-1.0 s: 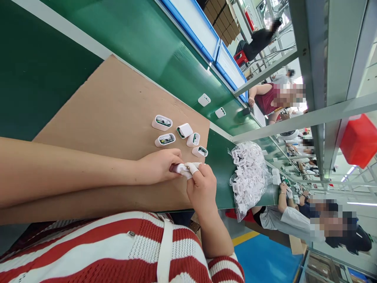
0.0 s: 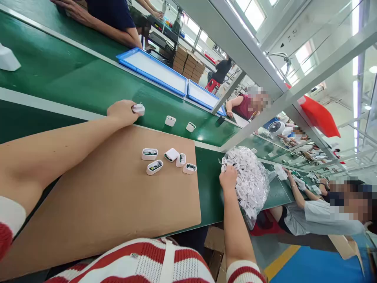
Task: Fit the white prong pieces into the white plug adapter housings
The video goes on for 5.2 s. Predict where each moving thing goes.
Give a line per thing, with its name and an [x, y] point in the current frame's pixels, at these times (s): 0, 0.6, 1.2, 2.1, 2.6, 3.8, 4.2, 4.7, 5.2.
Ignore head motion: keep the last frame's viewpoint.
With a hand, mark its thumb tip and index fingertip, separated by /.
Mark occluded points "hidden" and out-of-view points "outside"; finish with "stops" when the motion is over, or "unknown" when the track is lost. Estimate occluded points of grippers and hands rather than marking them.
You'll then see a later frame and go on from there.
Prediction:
white adapter housing: [138, 110] [124, 110] [124, 110] [124, 110] [124, 110] hidden hidden hidden hidden
white adapter housing: [170, 121] [171, 117] [173, 189] [176, 192] [177, 194] [93, 104] stops
white adapter housing: [191, 127] [191, 127] [191, 127] [191, 127] [191, 127] [131, 105] [174, 172] [176, 188] [177, 190]
white prong piece: [139, 106] [124, 103] [124, 103] [124, 103] [124, 103] hidden hidden hidden hidden
white prong piece: hidden [214, 180] [179, 188] [181, 189] [180, 191] [156, 110] stops
white prong piece: hidden hidden hidden hidden hidden [221, 164] [207, 172] [192, 190] [190, 187]
left hand: [147, 107]/[140, 110] [176, 116]/[168, 114] [180, 195]/[175, 193] [177, 195]/[183, 185] [176, 193]/[173, 194] [143, 105]/[131, 100] [180, 174]/[178, 167] [180, 194]/[186, 182] [178, 199]/[178, 189]
right hand: [225, 172]/[223, 168] [210, 180]/[215, 171] [191, 196]/[181, 185] [185, 196]/[182, 198] [184, 189]/[185, 173] [219, 163]/[220, 159] [201, 177]/[207, 163] [187, 197]/[191, 183] [187, 192]/[189, 180]

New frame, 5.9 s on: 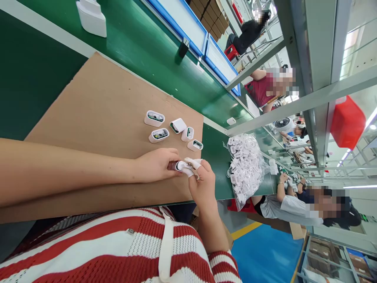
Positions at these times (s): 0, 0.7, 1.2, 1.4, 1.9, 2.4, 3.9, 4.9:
white adapter housing: [178, 166] [187, 168] [231, 123] [200, 76] [166, 49] outside stops
white adapter housing: [231, 121] [231, 121] [231, 121] [231, 121] [231, 121] [230, 114] [186, 158] [187, 94]
white prong piece: [185, 167] [187, 164] [190, 110] [178, 71] [170, 65] [161, 60] stops
white prong piece: hidden hidden hidden hidden [221, 147] [219, 147] [191, 159] [188, 90]
left hand: [184, 173]/[176, 172] [184, 172]/[181, 167] [187, 118]/[188, 109] [181, 81]/[175, 76] [195, 79]/[191, 59] [220, 119]/[218, 110] [188, 163]/[185, 163] [189, 99]/[184, 93]
right hand: [193, 170]/[185, 160] [184, 171]/[182, 165] [231, 155]/[231, 151] [230, 153]/[229, 150] [219, 147]/[221, 148] [219, 145]/[219, 143] [195, 163]/[188, 159] [230, 148]/[229, 144]

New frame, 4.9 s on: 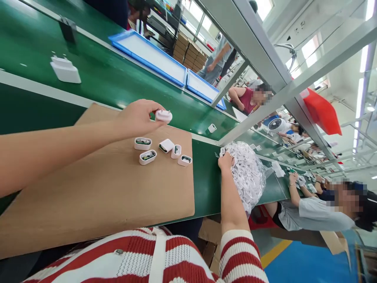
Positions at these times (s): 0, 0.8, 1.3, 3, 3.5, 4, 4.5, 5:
white adapter housing: [163, 117] [125, 99] stops
white adapter housing: [143, 143] [143, 143] [156, 178] hidden hidden hidden [68, 83] [68, 83]
white adapter housing: [148, 157] [148, 157] [148, 157] [148, 157] [148, 157] [148, 157] [148, 157] [153, 167]
white prong piece: [166, 114] [125, 91] stops
white prong piece: hidden [191, 169] [140, 173] hidden hidden hidden [59, 73] [59, 73]
white prong piece: hidden hidden hidden hidden hidden hidden [208, 145] [167, 161]
clear plastic bag of white prong pieces: [246, 175] [246, 175] [246, 175] [244, 169] [244, 162] [244, 169] [241, 171] [241, 171]
left hand: [166, 121]/[163, 117] [148, 148]/[148, 137] [154, 183]/[162, 179] unknown
right hand: [222, 156]/[221, 153] [191, 172]/[191, 166] [171, 173]/[168, 167] [240, 188]/[248, 189] [268, 177]/[267, 175] [230, 168]/[227, 162] [206, 144]/[207, 141] [174, 162]/[176, 156]

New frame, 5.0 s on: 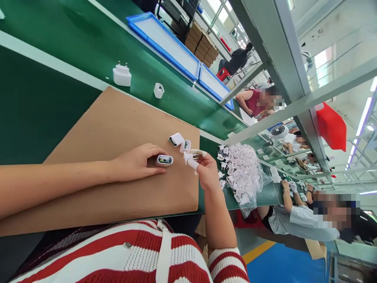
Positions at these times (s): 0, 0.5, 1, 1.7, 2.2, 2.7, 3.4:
white adapter housing: [164, 160] [159, 161] [159, 160] [149, 85] [140, 81] stops
white adapter housing: [158, 90] [158, 90] [158, 90] [158, 90] [100, 42] [129, 99] [165, 169]
white prong piece: [188, 158] [163, 158] [164, 158] [152, 81] [141, 73] stops
white prong piece: hidden hidden hidden [218, 174] [225, 167] [216, 171] [172, 170]
left hand: [168, 169]/[167, 160] [166, 166]/[162, 166] [166, 166]/[161, 166] [154, 92]/[151, 92] [125, 43]/[104, 61] unknown
right hand: [187, 159]/[188, 153] [173, 167]/[162, 162] [174, 166]/[166, 167] [219, 175]/[219, 171] [221, 167]/[218, 167] [209, 166]/[209, 163] [175, 173]/[169, 167]

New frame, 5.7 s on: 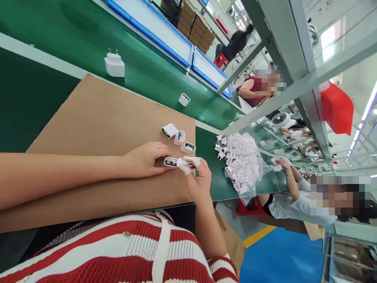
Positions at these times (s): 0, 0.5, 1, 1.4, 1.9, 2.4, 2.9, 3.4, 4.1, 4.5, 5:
white adapter housing: [171, 162] [164, 160] [170, 161] [138, 65] [113, 55] stops
white adapter housing: [184, 99] [184, 99] [184, 99] [184, 99] [148, 72] [169, 151] [167, 161] [164, 159] [164, 160] [164, 161] [174, 157]
white prong piece: [183, 164] [169, 158] [172, 158] [140, 59] [112, 44] stops
white prong piece: hidden hidden hidden [218, 159] [222, 156] [222, 162] [184, 164] [163, 156] [167, 157] [167, 159] [178, 155]
left hand: [172, 166]/[167, 164] [171, 167]/[166, 166] [171, 162]/[169, 160] [151, 70]/[139, 78] [154, 89]/[160, 84] [173, 152]/[162, 150] [171, 165]/[168, 163] [173, 167]/[167, 166] [174, 167]/[166, 168] [172, 169]/[163, 168] [169, 155]/[171, 151]
right hand: [184, 165]/[181, 158] [180, 166]/[174, 170] [191, 156]/[196, 143] [216, 157]/[217, 154] [215, 154]/[219, 150] [208, 152]/[200, 153] [183, 163]/[186, 158] [179, 164]/[173, 164] [179, 166]/[177, 168] [178, 163]/[177, 167] [205, 151]/[207, 142]

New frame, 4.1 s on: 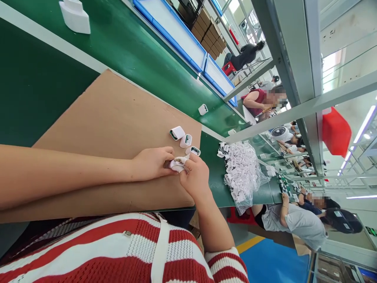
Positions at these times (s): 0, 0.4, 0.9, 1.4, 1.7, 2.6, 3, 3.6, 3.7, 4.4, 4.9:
white adapter housing: [174, 165] [175, 167] [192, 167] [182, 84] [109, 41] stops
white adapter housing: [203, 109] [203, 109] [203, 109] [203, 109] [195, 95] [176, 164] [172, 163] [172, 164] [172, 164] [180, 105] [162, 83]
white prong piece: [180, 164] [181, 166] [200, 167] [186, 79] [107, 17] stops
white prong piece: hidden hidden hidden [221, 157] [219, 153] [184, 166] [178, 164] [178, 163] [178, 164] [182, 102] [164, 78]
left hand: [179, 171]/[170, 171] [177, 174]/[167, 171] [177, 160]/[178, 155] [178, 88]/[165, 91] [195, 104]/[184, 89] [176, 171]/[178, 163] [177, 170]/[171, 168] [177, 170]/[172, 168] [177, 170]/[171, 169] [180, 111]/[177, 106] [184, 99]/[187, 86]
right hand: [183, 170]/[181, 172] [182, 167]/[180, 171] [209, 158]/[211, 149] [218, 157]/[220, 153] [217, 151]/[217, 149] [188, 168]/[183, 161] [184, 169]/[174, 161] [184, 170]/[178, 172] [184, 169]/[178, 172] [220, 148]/[222, 144] [221, 148]/[220, 142]

